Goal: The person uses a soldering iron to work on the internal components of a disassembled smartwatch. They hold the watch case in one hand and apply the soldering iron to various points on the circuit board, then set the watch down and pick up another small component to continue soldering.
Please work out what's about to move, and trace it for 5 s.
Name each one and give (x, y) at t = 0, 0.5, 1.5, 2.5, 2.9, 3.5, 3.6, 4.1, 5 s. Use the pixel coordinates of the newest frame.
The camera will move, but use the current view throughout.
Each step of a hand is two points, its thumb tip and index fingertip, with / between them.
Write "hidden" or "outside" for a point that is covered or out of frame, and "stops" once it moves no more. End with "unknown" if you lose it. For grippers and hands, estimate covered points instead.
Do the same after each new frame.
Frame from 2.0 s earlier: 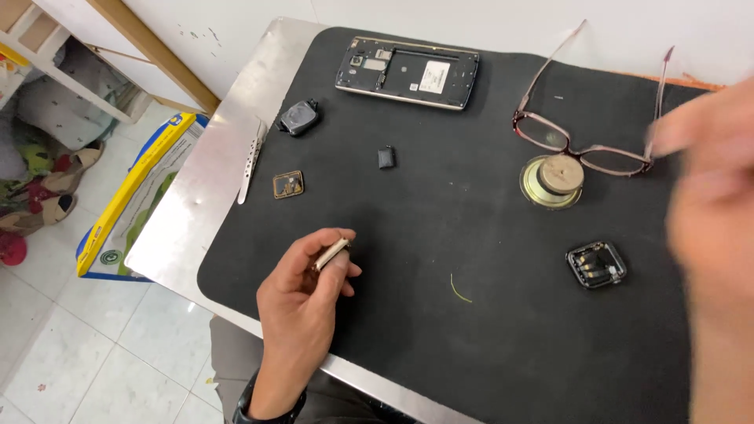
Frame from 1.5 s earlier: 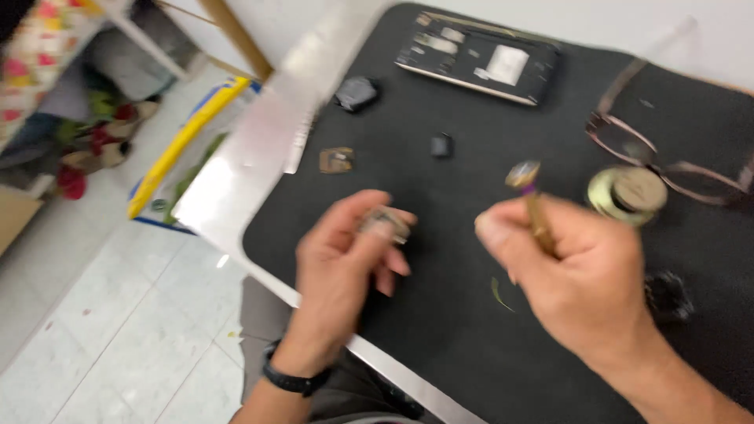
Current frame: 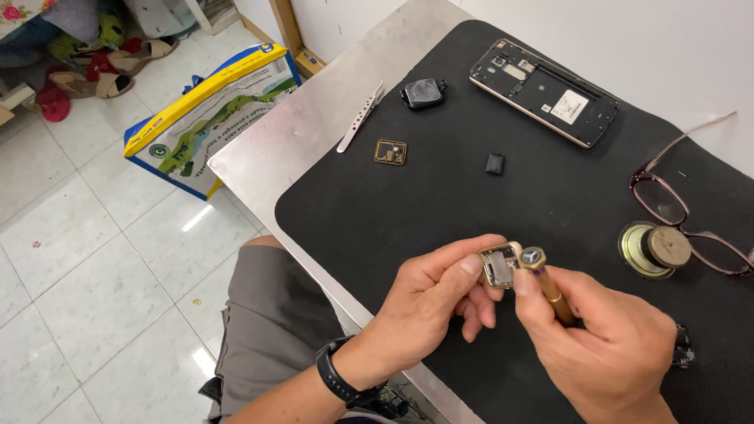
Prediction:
gold precision screwdriver with purple band: (551, 291) (562, 294) (558, 301) (563, 296) (567, 293) (571, 272) (572, 269) (568, 269) (564, 276)
left hand: (475, 259)/(505, 242) (472, 270)/(501, 244) (476, 275)/(502, 242) (480, 276)/(503, 245) (480, 280)/(508, 247) (482, 281)/(512, 248) (483, 282)/(508, 244) (480, 277)/(510, 244) (482, 280)/(517, 265)
right hand: (531, 264)/(542, 278) (531, 266)/(546, 293) (527, 267)/(545, 311) (529, 270)/(538, 283) (532, 269)/(537, 270) (541, 260)/(528, 260) (541, 262)/(521, 261) (538, 263)/(521, 260) (533, 266)/(529, 272)

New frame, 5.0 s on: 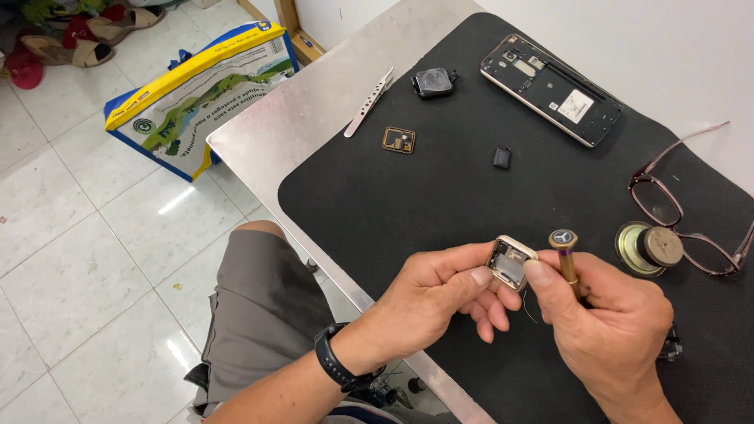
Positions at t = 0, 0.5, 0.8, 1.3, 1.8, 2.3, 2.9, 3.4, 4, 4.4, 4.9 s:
gold precision screwdriver with purple band: (569, 271) (568, 266) (566, 253) (564, 239) (561, 235) (568, 239) (575, 248) (668, 291) (604, 316) (602, 316) (595, 314)
left hand: (490, 272)/(523, 258) (492, 272)/(526, 273) (495, 264)/(522, 285) (495, 257)/(519, 287) (498, 253)/(518, 291) (498, 252)/(516, 292) (516, 307)/(519, 241) (518, 307)/(518, 245) (512, 304)/(511, 243) stops
right hand: (538, 260)/(534, 266) (541, 255)/(544, 310) (539, 249)/(544, 312) (542, 242)/(546, 310) (540, 239)/(548, 306) (543, 243)/(544, 308) (545, 251)/(549, 315) (709, 266)/(656, 237) (569, 286)/(557, 277) stops

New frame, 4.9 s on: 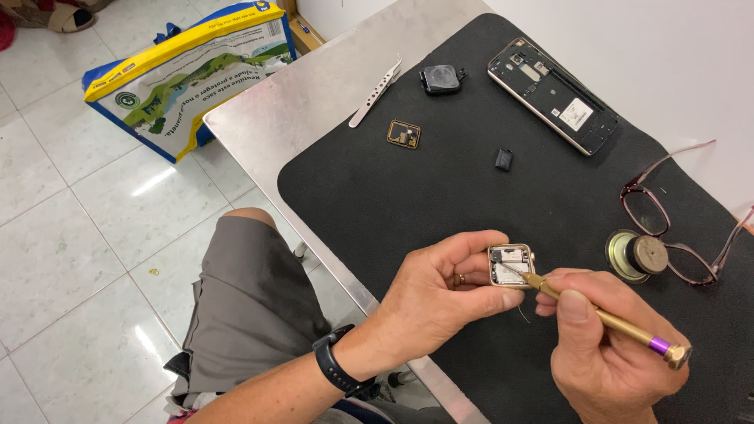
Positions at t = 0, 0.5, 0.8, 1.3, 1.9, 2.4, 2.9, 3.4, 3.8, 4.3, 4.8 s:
open gold smartwatch case: (510, 266) (507, 263) (509, 266) (509, 279) (509, 283) stops
gold precision screwdriver with purple band: (601, 314) (603, 325) (592, 322) (587, 329) (604, 307) (592, 312) (589, 308) (600, 315) (588, 313) (580, 319) (598, 325)
left hand: (515, 297)/(516, 240) (513, 295)/(516, 241) (515, 297)/(519, 242) (503, 298)/(517, 246) (496, 293)/(520, 244) (488, 287)/(519, 244) (486, 287)/(519, 242) (484, 288)/(521, 244) (482, 286)/(518, 241) (483, 289)/(519, 243) (489, 293)/(519, 245)
right hand: (572, 286)/(560, 279) (576, 295)/(560, 283) (560, 294)/(551, 285) (557, 302)/(544, 289) (579, 289)/(554, 284) (568, 289)/(547, 282) (561, 288)/(542, 283) (569, 290)/(550, 286) (557, 293)/(544, 284) (547, 299)/(535, 291) (565, 297)/(548, 291)

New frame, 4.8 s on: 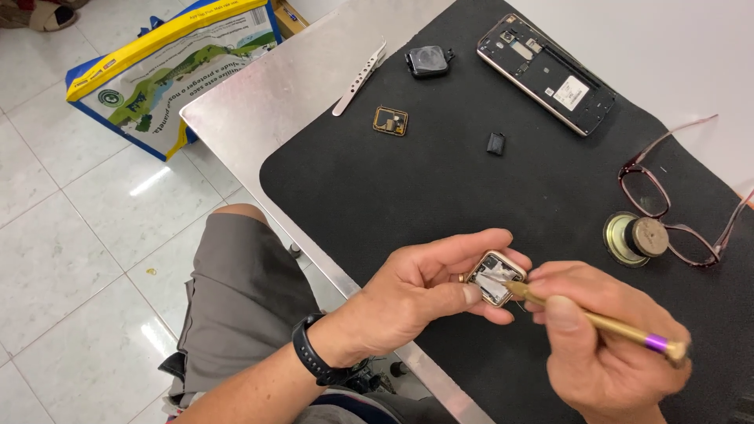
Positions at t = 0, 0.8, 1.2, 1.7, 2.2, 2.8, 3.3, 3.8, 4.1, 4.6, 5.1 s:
gold precision screwdriver with purple band: (593, 318) (583, 311) (583, 312) (583, 313) (595, 315) (638, 299) (650, 302) (634, 290) (631, 289) (632, 297) (619, 297)
left hand: (480, 287)/(510, 235) (482, 300)/(508, 232) (480, 299)/(509, 234) (482, 298)/(510, 234) (479, 298)/(508, 230) (492, 297)/(499, 228) (495, 296)/(499, 234) (501, 296)/(497, 231) (505, 298)/(499, 234) (495, 293)/(497, 230) (490, 292)/(495, 229)
right hand: (558, 290)/(541, 283) (550, 283)/(539, 279) (549, 287)/(538, 280) (551, 291)/(539, 278) (557, 289)/(543, 279) (610, 267)/(586, 263) (625, 270)/(596, 268) (607, 261)/(583, 256) (605, 258)/(582, 257) (608, 268)/(584, 262) (592, 273)/(567, 264)

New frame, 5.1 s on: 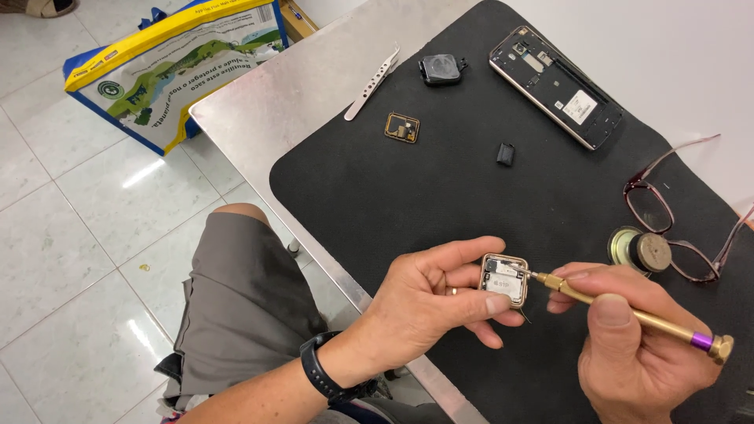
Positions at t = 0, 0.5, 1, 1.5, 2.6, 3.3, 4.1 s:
gold precision screwdriver with purple band: (630, 312) (630, 309) (609, 313) (605, 322) (617, 332) (640, 316) (624, 306)
left hand: (501, 303)/(505, 239) (500, 306)/(506, 241) (495, 307)/(515, 245) (492, 305)/(517, 245) (495, 303)/(511, 239) (516, 313)/(503, 247) (508, 302)/(503, 256)
right hand: (605, 288)/(578, 277) (604, 283)/(579, 276) (582, 288)/(559, 277) (576, 297)/(553, 283) (588, 307)/(568, 291) (611, 280)/(586, 277) (596, 281)/(578, 274)

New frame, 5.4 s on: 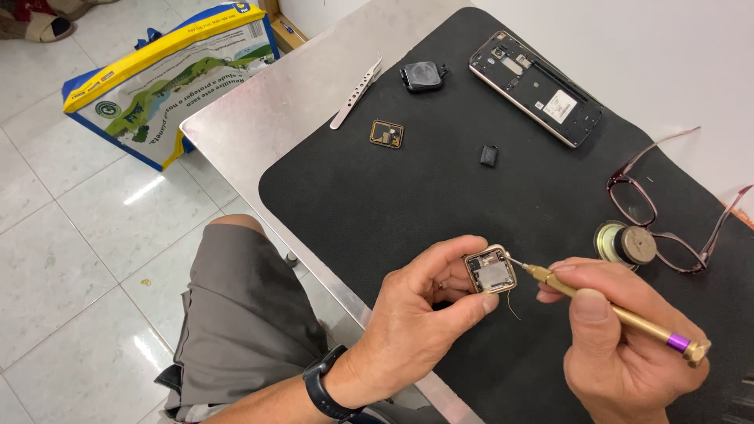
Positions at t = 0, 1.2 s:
gold precision screwdriver with purple band: (611, 310) (612, 336)
left hand: (493, 300)/(490, 246) (482, 287)/(488, 251)
right hand: (585, 286)/(562, 266) (593, 312)/(565, 289)

